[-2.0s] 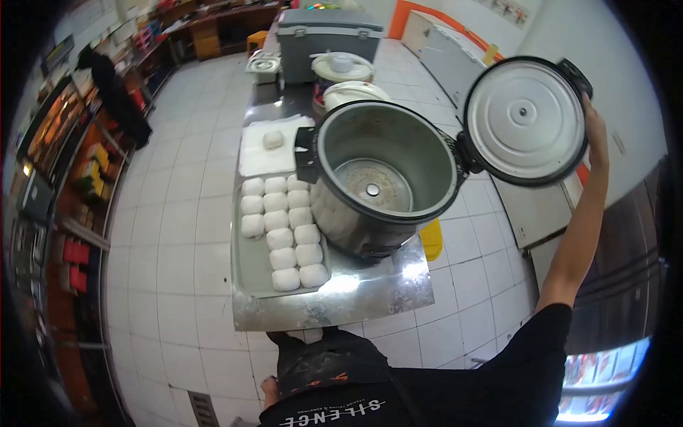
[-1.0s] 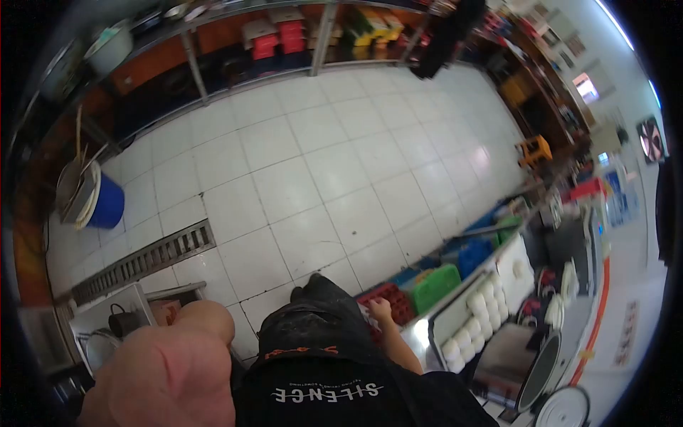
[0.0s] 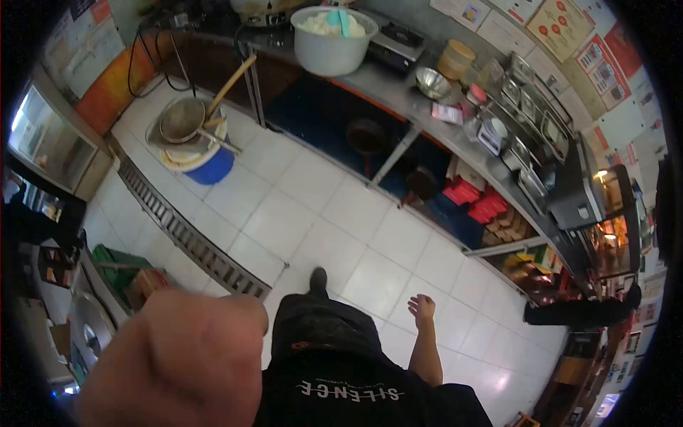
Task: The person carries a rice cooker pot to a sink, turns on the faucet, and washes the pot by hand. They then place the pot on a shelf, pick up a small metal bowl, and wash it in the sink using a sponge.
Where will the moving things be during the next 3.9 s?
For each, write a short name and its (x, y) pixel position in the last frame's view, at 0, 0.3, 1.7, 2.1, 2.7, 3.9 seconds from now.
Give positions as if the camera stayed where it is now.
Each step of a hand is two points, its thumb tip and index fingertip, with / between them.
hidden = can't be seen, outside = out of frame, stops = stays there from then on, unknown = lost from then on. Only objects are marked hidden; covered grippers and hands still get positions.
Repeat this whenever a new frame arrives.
left hand: outside (287, 24)/(303, 40) unknown
right hand: (419, 295)/(417, 295) (375, 283)/(379, 286) unknown

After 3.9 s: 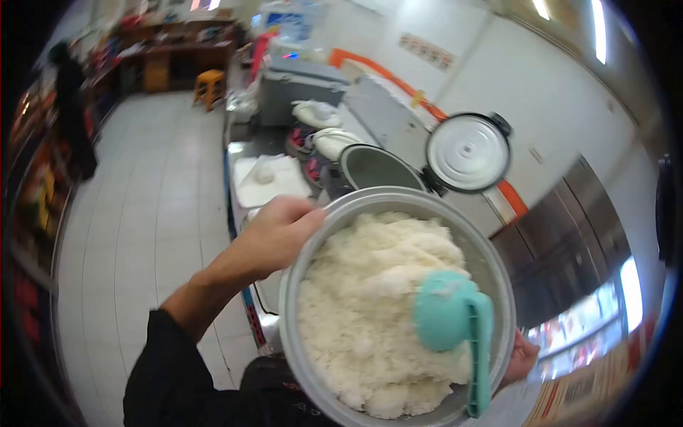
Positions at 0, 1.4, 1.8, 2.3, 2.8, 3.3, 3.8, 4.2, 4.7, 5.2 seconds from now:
rice cooker lid: (467, 153) (467, 153) (467, 153) (467, 153) (463, 141) (398, 170) (395, 177) (389, 178) stops
inner pot of cooked rice: (395, 310) (391, 168) (373, 199) (361, 199) (361, 199) (361, 199) hidden hidden hidden hidden
teal rice scoop: (459, 323) (459, 323) (459, 323) (408, 173) (438, 134) (337, 176) (405, 154) (414, 172) (404, 177) (404, 177)
left hand: (325, 213)/(327, 232) (363, 117)/(359, 129) (355, 143)/(344, 150) (431, 182)/(439, 179) (416, 141)/(423, 132) (330, 186)/(316, 179) (398, 168)/(392, 158) (418, 188)/(414, 169) (475, 215)/(473, 213) (484, 187)/(478, 193)
right hand: (525, 339)/(511, 320) (453, 158)/(445, 162) (435, 177)/(428, 184) (514, 173)/(516, 176) (493, 156)/(493, 155) (417, 194)/(425, 180) (421, 192)/(418, 191) (460, 253)/(456, 255) (490, 257)/(484, 262) (451, 296)/(451, 298)

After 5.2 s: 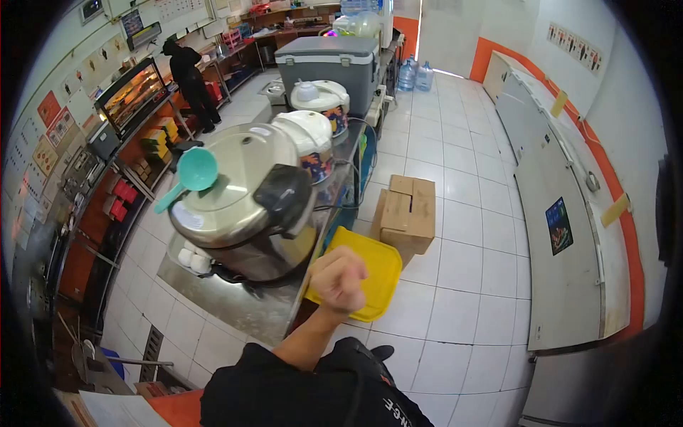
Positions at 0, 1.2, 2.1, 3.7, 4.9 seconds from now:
left hand: (365, 266)/(362, 273) (428, 244)/(428, 247) (386, 86)/(382, 84) (455, 173)/(456, 177) (511, 223)/(512, 223)
right hand: (405, 402)/(401, 404) (522, 207)/(522, 206) (485, 128)/(485, 129) (379, 122)/(379, 118) (441, 192)/(437, 190)

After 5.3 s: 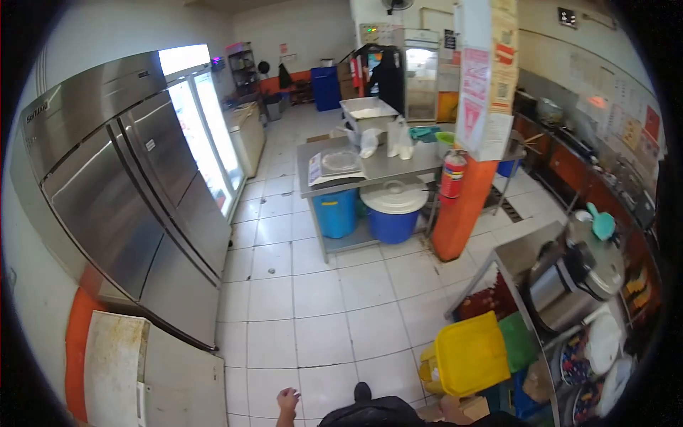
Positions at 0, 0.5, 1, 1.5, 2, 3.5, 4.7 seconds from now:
left hand: (294, 391)/(294, 390) (345, 319)/(337, 323) (428, 221)/(424, 228) (481, 225)/(479, 227) (527, 210)/(526, 213) (537, 172)/(536, 172) (541, 106)/(542, 107)
right hand: (444, 390)/(440, 396) (408, 292)/(409, 294) (499, 234)/(499, 233) (523, 231)/(524, 237) (546, 227)/(546, 234) (571, 185)/(572, 187) (556, 111)/(555, 112)

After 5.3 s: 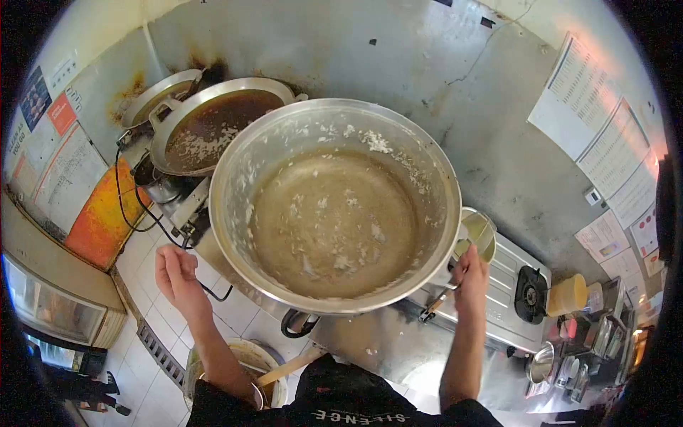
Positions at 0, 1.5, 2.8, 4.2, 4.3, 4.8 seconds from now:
large aluminum pot with handles: (335, 206) (335, 201) (333, 201) (553, 285) (518, 249) (531, 124)
left hand: (166, 248)/(178, 254) (215, 222)/(227, 227) (196, 194)/(193, 200) unknown
right hand: (476, 246)/(464, 264) (446, 138)/(441, 147) (451, 139)/(449, 147) outside outside outside

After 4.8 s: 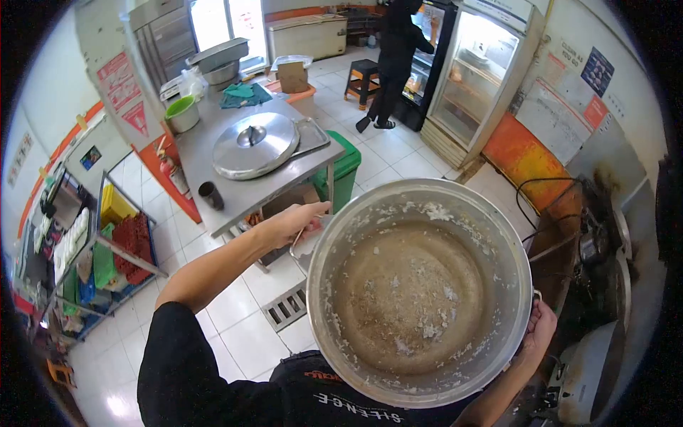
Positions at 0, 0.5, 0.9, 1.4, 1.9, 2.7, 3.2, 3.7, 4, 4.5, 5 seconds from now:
large aluminum pot with handles: (418, 291) (404, 299) (398, 326) (457, 359) (508, 364) (456, 398) (428, 417) (430, 397) (448, 384) (475, 338) hidden
left hand: (328, 205)/(318, 225) (308, 222)/(304, 238) (292, 244)/(289, 250) (226, 303)/(238, 318) (218, 369)/(239, 394) (206, 291)/(222, 315) (199, 267)/(220, 293) (208, 251)/(229, 266) (207, 244)/(223, 227) (225, 207)/(223, 199) unknown
right hand: (543, 301)/(537, 303) (540, 307)/(535, 308) (542, 316)/(537, 316) (544, 269)/(535, 269) (560, 242)/(549, 246) (572, 310)/(562, 309) (575, 357)/(568, 351) (568, 345)/(558, 341) (569, 344)/(564, 337) (549, 298)/(540, 299) (610, 356)/(602, 355)

